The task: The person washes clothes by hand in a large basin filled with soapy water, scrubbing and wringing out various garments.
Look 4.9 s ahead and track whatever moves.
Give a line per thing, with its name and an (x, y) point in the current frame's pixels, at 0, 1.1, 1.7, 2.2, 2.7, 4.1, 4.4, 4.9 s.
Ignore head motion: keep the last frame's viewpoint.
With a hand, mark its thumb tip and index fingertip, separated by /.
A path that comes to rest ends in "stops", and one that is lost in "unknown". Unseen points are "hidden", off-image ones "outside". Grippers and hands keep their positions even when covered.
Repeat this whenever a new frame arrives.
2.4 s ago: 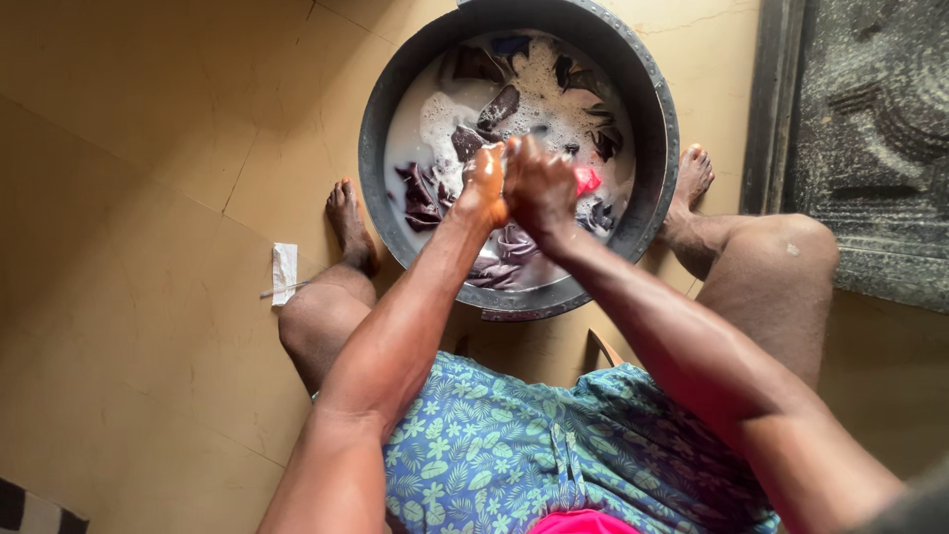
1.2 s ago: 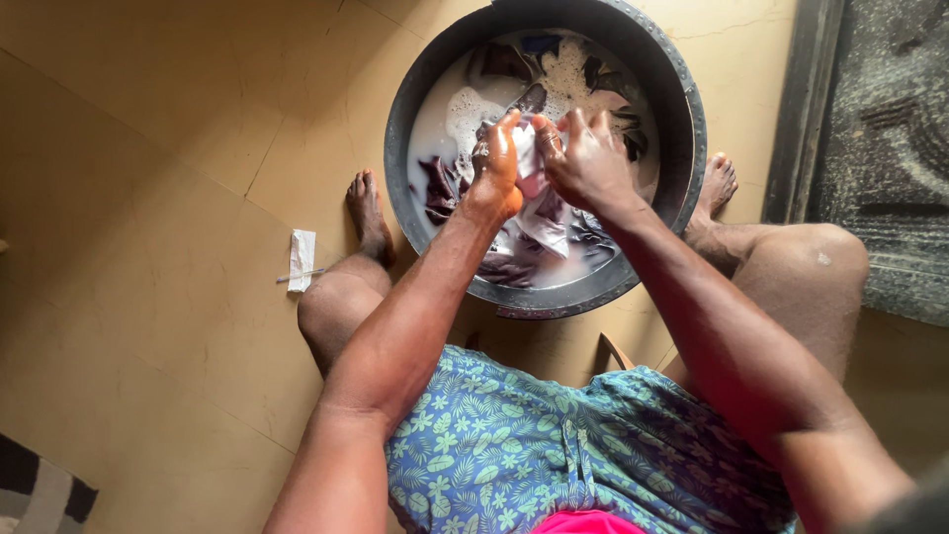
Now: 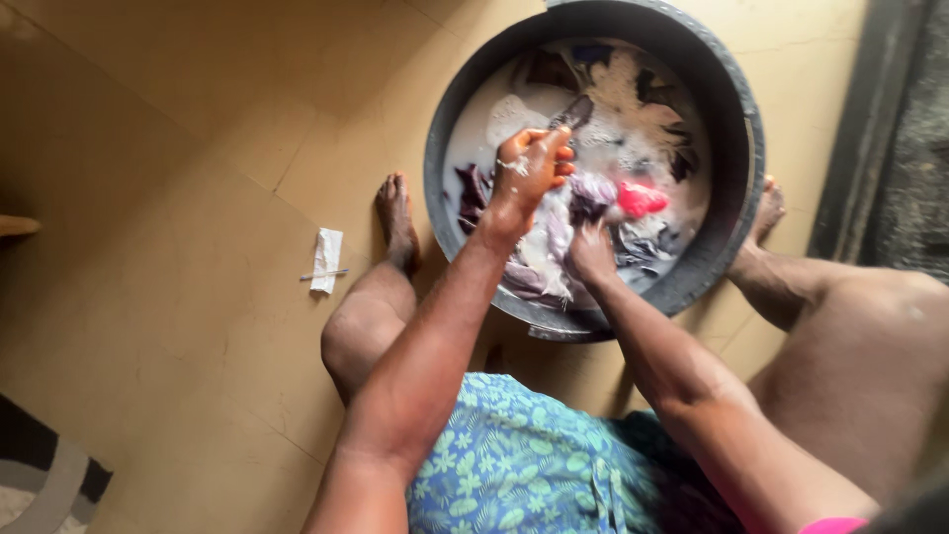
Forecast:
lilac and white garment: (583, 205) (583, 200) (591, 236) (572, 191) (592, 230) (612, 172) (577, 159) (589, 171)
left hand: (564, 131)/(562, 143) (586, 151)/(598, 168) (569, 157)/(585, 175) (551, 116)/(584, 137) (586, 140)/(601, 170) (592, 122)/(629, 144) (570, 125)/(611, 140) (581, 143)/(612, 157)
right hand: (580, 235)/(582, 214) (579, 221)/(586, 197) (586, 157)/(598, 166) (566, 212)/(576, 192) (593, 144)/(600, 151) (623, 143)/(626, 122) (584, 187)/(603, 166) (591, 140)/(608, 147)

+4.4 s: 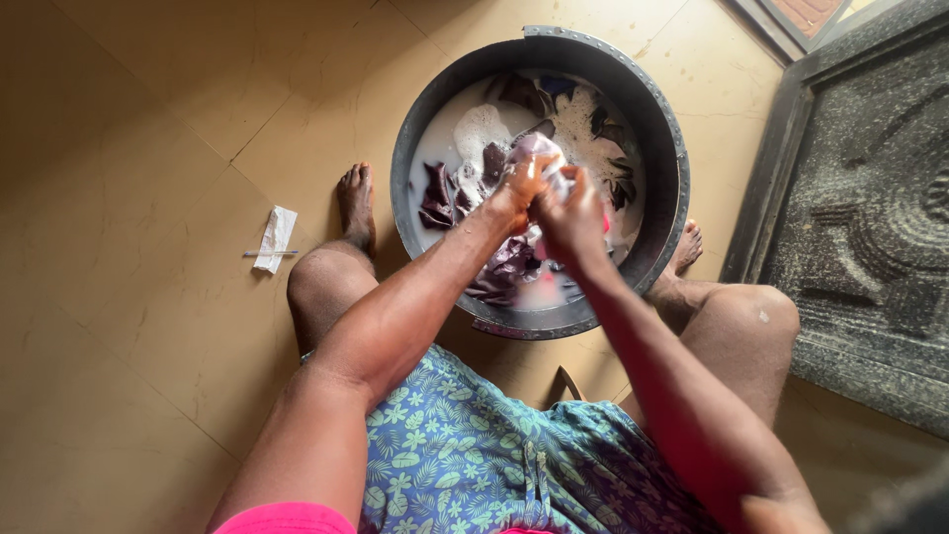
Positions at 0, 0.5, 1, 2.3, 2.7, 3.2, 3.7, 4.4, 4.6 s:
lilac and white garment: (534, 171) (542, 185) (563, 183) (567, 204) (595, 170) (579, 191) (561, 218) (559, 205) (563, 205)
left hand: (532, 142)/(564, 165) (539, 161)/(562, 180) (547, 134)/(546, 137) (567, 147)/(593, 182) (568, 175)/(558, 157) (580, 192)/(591, 194) (556, 154)/(552, 159) (563, 166)/(577, 188) (556, 171)/(578, 193)
right hand: (536, 190)/(554, 178) (548, 154)/(560, 165) (603, 138)/(597, 154) (609, 141)/(594, 166) (655, 119)/(638, 152) (580, 155)/(576, 167) (541, 253)/(542, 228) (549, 212)/(555, 213) (568, 183)/(572, 189)

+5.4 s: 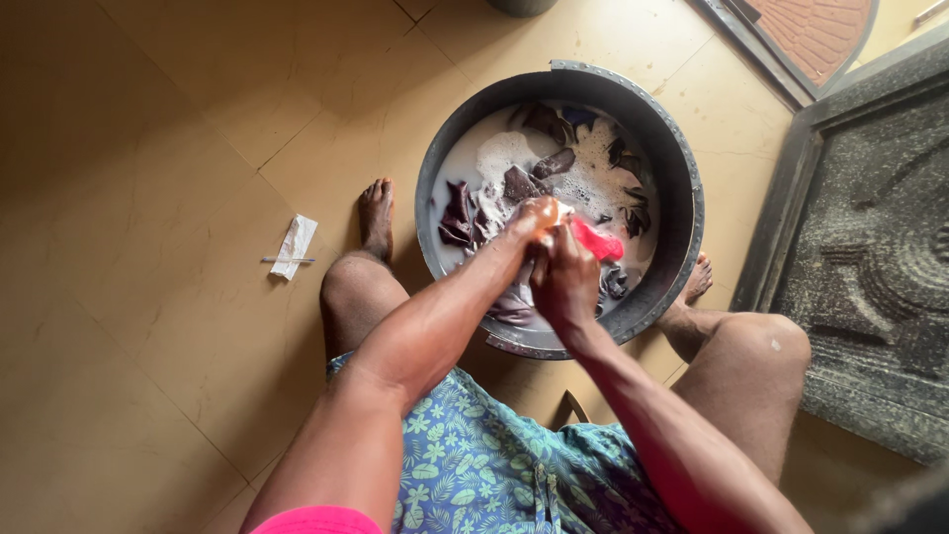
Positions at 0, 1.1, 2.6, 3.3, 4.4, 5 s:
lilac and white garment: (549, 234) (556, 224) (559, 252) (553, 245) (559, 240) (562, 237)
left hand: (556, 174)/(575, 204) (562, 176)/(581, 210) (563, 187)/(578, 205) (565, 188)/(573, 203) (563, 158)/(561, 179) (561, 157)/(562, 182)
right hand: (546, 242)/(552, 230) (556, 227)/(560, 224) (556, 223)/(568, 212) (564, 202)/(563, 212) (579, 188)/(581, 207) (584, 205)/(588, 205)

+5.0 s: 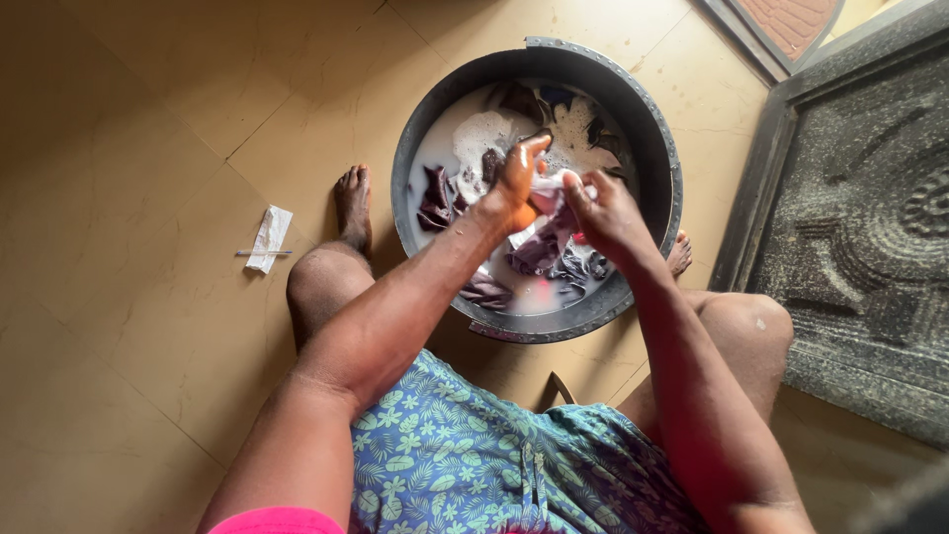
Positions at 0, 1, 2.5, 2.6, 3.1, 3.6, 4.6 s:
lilac and white garment: (547, 218) (527, 239) (525, 214) (516, 210) (521, 251) (503, 227) (524, 211)
left hand: (543, 137)/(545, 162) (546, 134)/(536, 144) (524, 182)/(540, 196) (517, 181)/(529, 195) (507, 175)/(527, 199) (515, 189)/(524, 201) (503, 185)/(518, 207)
right hand: (567, 184)/(572, 184) (522, 252)/(527, 231) (521, 241)/(525, 226) (518, 227)/(521, 216) (516, 197)/(531, 196) (507, 230)/(518, 230) (493, 237)/(507, 218)

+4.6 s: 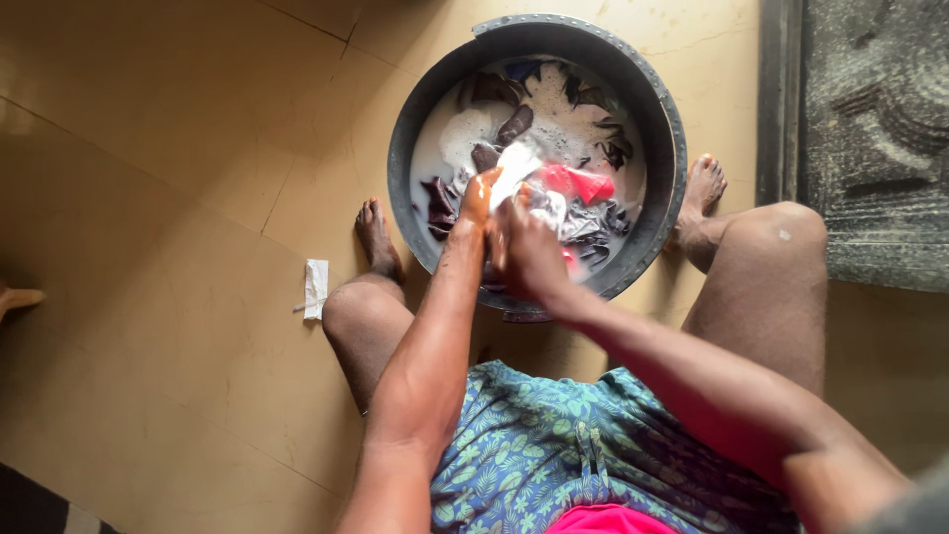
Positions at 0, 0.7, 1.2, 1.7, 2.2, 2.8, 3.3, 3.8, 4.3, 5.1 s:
lilac and white garment: (522, 185) (525, 191) (528, 213) (509, 227) (532, 225) (537, 232) (513, 244) (516, 228) (554, 196) (523, 201)
left hand: (498, 166)/(520, 182) (512, 182)/(534, 191) (498, 181)/(517, 188) (483, 178)/(500, 179) (506, 173)/(514, 185) (496, 173)/(508, 188) (486, 162)/(520, 169) (491, 150)/(522, 156) (514, 140)/(510, 152) (500, 161)/(489, 148)
right hand: (495, 225)/(502, 203) (521, 181)/(530, 183) (497, 244)/(504, 228) (509, 201)/(518, 200) (487, 235)/(498, 218) (498, 220)/(506, 207) (515, 185)/(517, 172) (523, 151)/(535, 147) (541, 223)/(539, 209) (535, 197)/(532, 196)

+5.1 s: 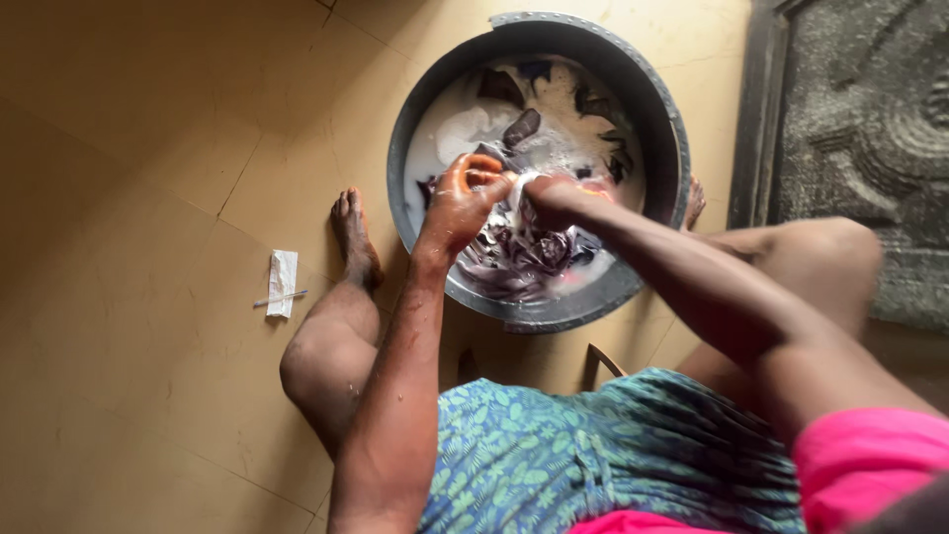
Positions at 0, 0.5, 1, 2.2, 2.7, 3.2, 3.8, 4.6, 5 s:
lilac and white garment: (522, 223) (532, 149) (494, 184) (493, 177) (546, 172) (515, 171) (549, 164) (562, 176) (548, 169)
left hand: (510, 182)/(496, 164) (538, 201)/(530, 202) (436, 181)/(419, 147) (445, 174)/(443, 145) (515, 200)/(552, 233) (526, 162)/(540, 156) (549, 153)/(598, 153) (594, 203)/(595, 198) (572, 203)/(552, 199)
right hand: (531, 217)/(527, 215) (625, 167)/(603, 145) (578, 182)/(568, 161) (516, 212)/(519, 186) (569, 149)/(559, 126) (526, 218)/(542, 180) (581, 149)/(561, 152) (550, 140)/(543, 115) (542, 159)/(530, 152)

